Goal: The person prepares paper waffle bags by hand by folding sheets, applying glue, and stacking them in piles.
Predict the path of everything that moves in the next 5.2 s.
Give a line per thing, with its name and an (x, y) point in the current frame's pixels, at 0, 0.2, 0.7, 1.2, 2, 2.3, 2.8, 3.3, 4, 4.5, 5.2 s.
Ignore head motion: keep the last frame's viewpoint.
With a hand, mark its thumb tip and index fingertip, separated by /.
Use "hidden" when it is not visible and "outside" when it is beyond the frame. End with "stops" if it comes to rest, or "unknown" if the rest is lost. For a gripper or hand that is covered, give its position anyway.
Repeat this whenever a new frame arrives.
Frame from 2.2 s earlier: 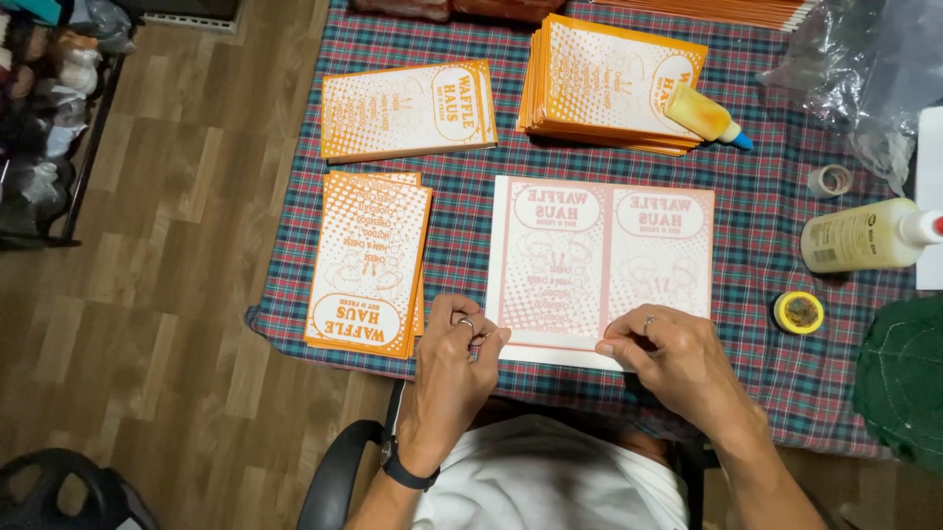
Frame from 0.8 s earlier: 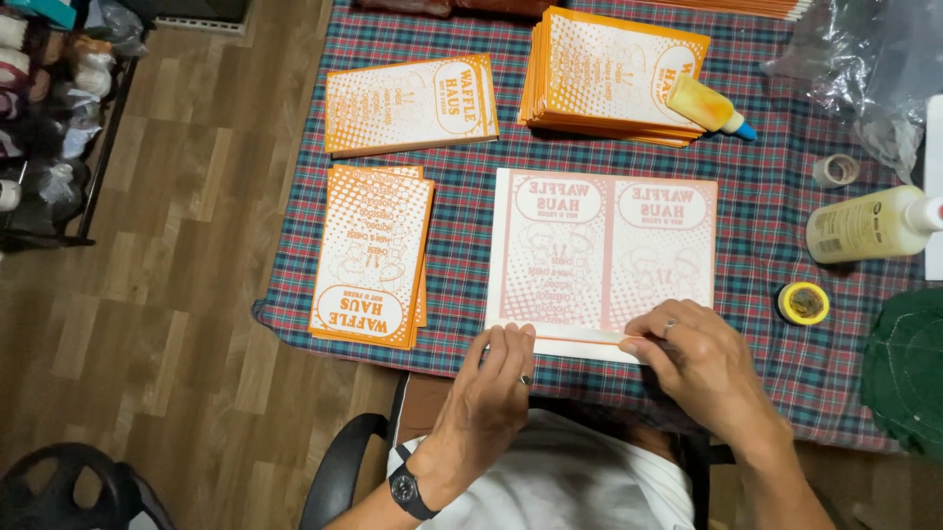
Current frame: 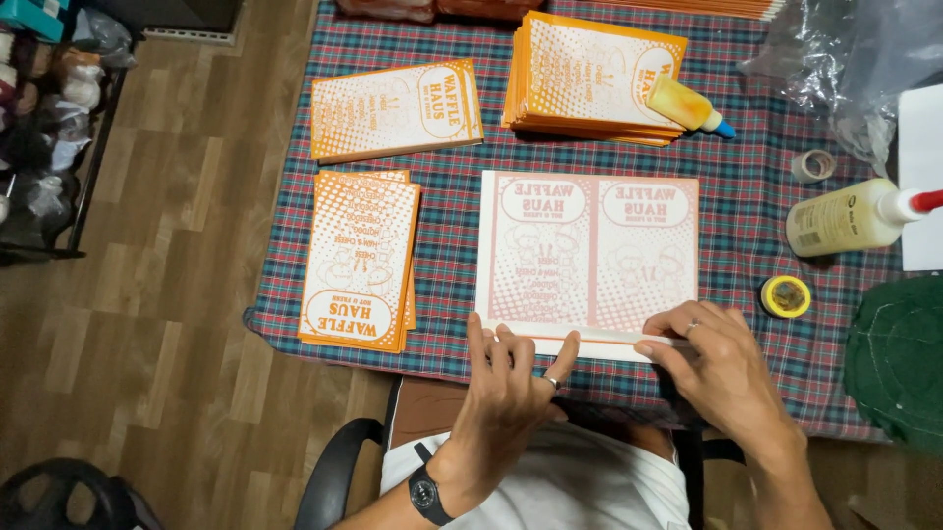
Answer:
small round yellow cap: (785, 296) (785, 296) (785, 296) (781, 293) (639, 348) (694, 350) (599, 344) (529, 338) (475, 343) (441, 309) (433, 306)
left hand: (564, 424)/(579, 329) (564, 420)/(580, 328) (556, 410)/(587, 328) (562, 405)/(580, 325) (560, 406)/(568, 329) (559, 411)/(570, 331) (569, 406)/(528, 333) (563, 407)/(543, 329) (486, 351)/(477, 339) (444, 329)/(444, 298) (482, 329)/(469, 350)
right hand: (641, 348)/(648, 337) (649, 343)/(652, 341) (661, 339)/(676, 319) (750, 308)/(789, 288) (635, 364)/(643, 341) (693, 363)/(705, 340) (595, 363)/(599, 335) (567, 363)/(573, 340) (576, 353)/(571, 347) (575, 355)/(569, 345) (564, 355)/(569, 352)

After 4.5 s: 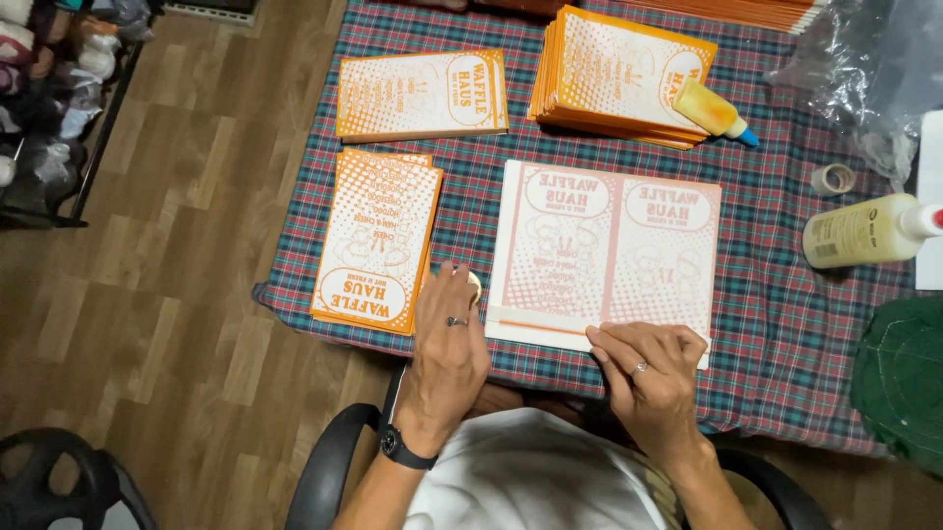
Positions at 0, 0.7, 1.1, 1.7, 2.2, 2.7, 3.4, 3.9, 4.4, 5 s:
printed Waffle Haus paper sheet: (607, 253) (612, 259) (626, 269) (591, 253) (579, 236) (581, 237) (602, 236) stops
left hand: (467, 309)/(470, 278) (505, 311)/(490, 331) (530, 326)/(528, 323) (557, 355)/(572, 342) (586, 335)/(595, 327) (599, 341)/(598, 333) (641, 333)/(622, 332) (630, 326)/(616, 329) (630, 319)/(615, 329) (635, 319)/(610, 329)
right hand: (593, 344)/(589, 333) (584, 343)/(590, 340) (583, 331)/(571, 330) (635, 324)/(631, 325) (654, 341)/(652, 340) (654, 341)/(653, 339) (667, 343)/(669, 346) (672, 335)/(675, 344) (668, 334)/(676, 345) (707, 337)/(713, 330)

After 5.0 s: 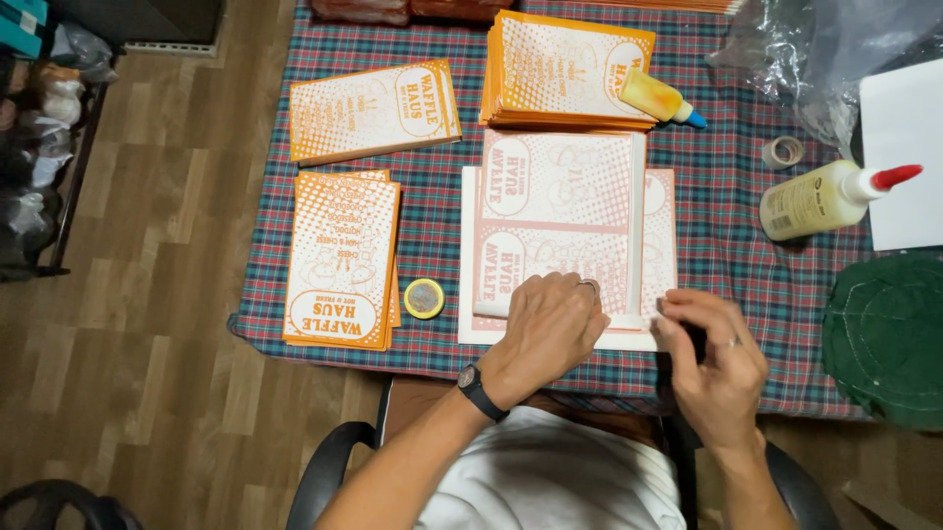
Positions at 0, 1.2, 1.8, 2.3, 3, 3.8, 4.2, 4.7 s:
small round yellow cap: (423, 297) (423, 297) (423, 297) (423, 297) (423, 297) (462, 315) (447, 325) (457, 318)
left hand: (600, 308)/(577, 321) (506, 308)/(489, 314) (502, 305)/(486, 318) (485, 305)/(485, 303) (500, 369)/(536, 329) (482, 323)/(481, 289) (461, 326)/(457, 303) (480, 319)/(472, 294)
right hand: (665, 318)/(670, 311) (597, 360)/(590, 329) (599, 360)/(590, 331) (599, 360)/(589, 330) (579, 363)/(570, 332) (579, 361)/(567, 335) (577, 362)/(566, 333) (586, 366)/(611, 317)

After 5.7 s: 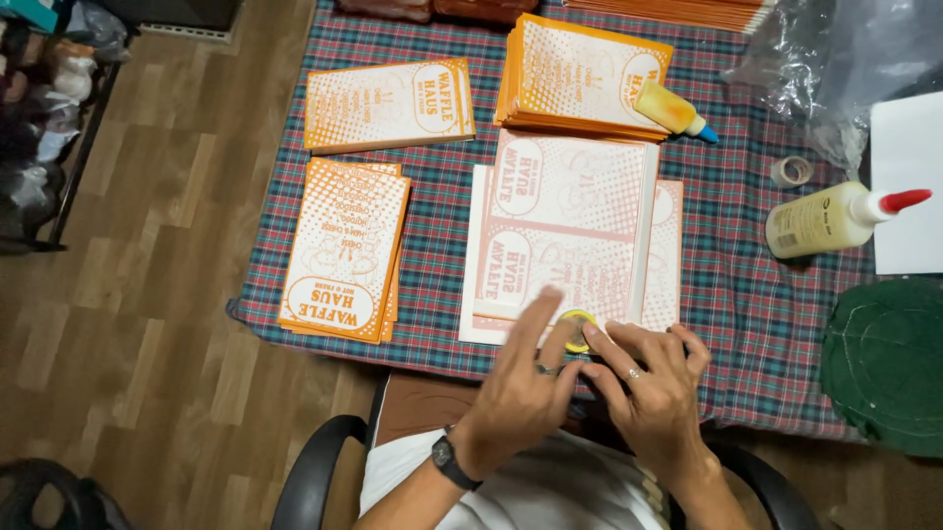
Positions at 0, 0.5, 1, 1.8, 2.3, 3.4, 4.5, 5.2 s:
printed Waffle Haus paper sheet: (569, 230) (575, 230) (560, 246) (545, 255) (536, 339) (517, 375) (536, 389) (564, 272)
small round yellow cap: (576, 331) (666, 344) (627, 326) (709, 191) (714, 203) stops
left hand: (578, 356)/(573, 317) (565, 357)/(552, 323) (595, 374)/(608, 352) (588, 353)/(606, 354) (587, 375)/(601, 371) (534, 307)/(531, 316) (548, 335)/(548, 338) (519, 346)/(522, 346)
right hand: (584, 362)/(588, 331) (650, 359)/(673, 351) (609, 334)/(624, 317) (705, 206)/(721, 182) (633, 323)/(633, 306) (607, 406)/(605, 392) (611, 401)/(623, 370) (605, 370)/(594, 358)

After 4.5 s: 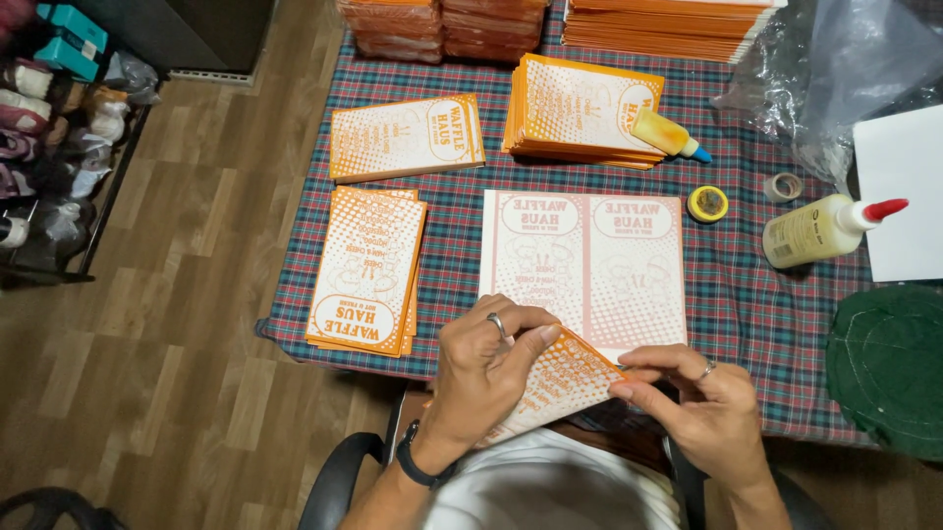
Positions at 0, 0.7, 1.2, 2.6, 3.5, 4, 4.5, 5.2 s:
printed Waffle Haus paper sheet: (545, 380) (567, 273) (562, 275) (565, 273) (562, 280) stops
small round yellow cap: (707, 203) (707, 203) (707, 203) (703, 204) (598, 344) (600, 209) (646, 330) (604, 288)
left hand: (554, 325)/(554, 328) (528, 343)/(531, 342) (529, 357)/(530, 343) (533, 334)/(544, 317) (525, 351)/(559, 331) (535, 343)/(559, 331) (537, 354)/(543, 305) (530, 354)/(549, 337)
right hand: (617, 394)/(626, 363) (609, 363)/(599, 352) (603, 362)/(590, 344) (684, 218)/(703, 208) (594, 360)/(601, 332) (587, 220)/(601, 199) (636, 344)/(646, 320) (594, 301)/(605, 279)

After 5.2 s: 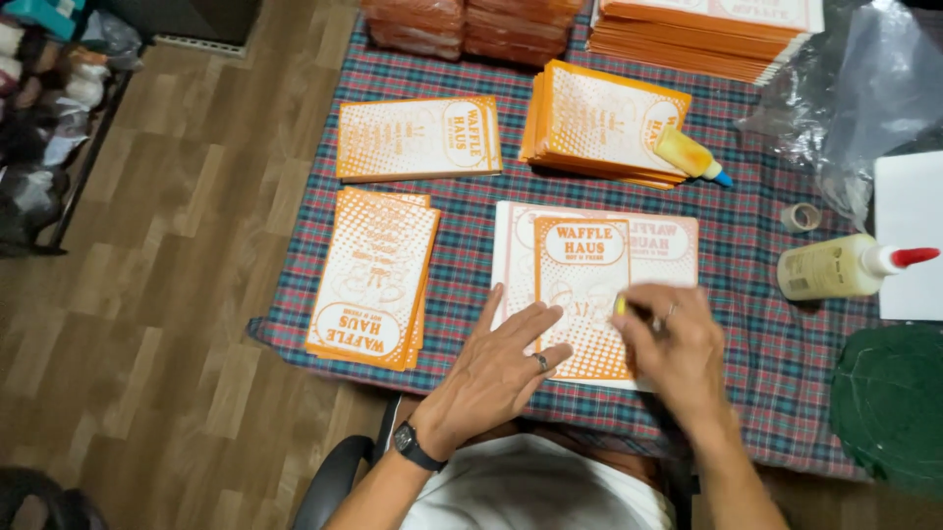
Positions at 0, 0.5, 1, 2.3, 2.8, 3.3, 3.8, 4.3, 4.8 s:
printed Waffle Haus paper sheet: (584, 299) (571, 331) (414, 281) (380, 257) stops
small round yellow cap: (625, 306) (730, 244) (750, 274) (759, 275) stops
left hand: (544, 370)/(566, 354) (551, 376)/(567, 369) (373, 244)/(350, 201) (518, 373)/(496, 294) (514, 361)/(498, 306) (514, 363)/(501, 339) (512, 358)/(493, 344) stops
right hand: (612, 318)/(624, 296) (721, 249)/(731, 228) (734, 293)/(751, 271) (671, 386)/(699, 331) (673, 389)/(698, 346) (672, 388)/(694, 357) stops

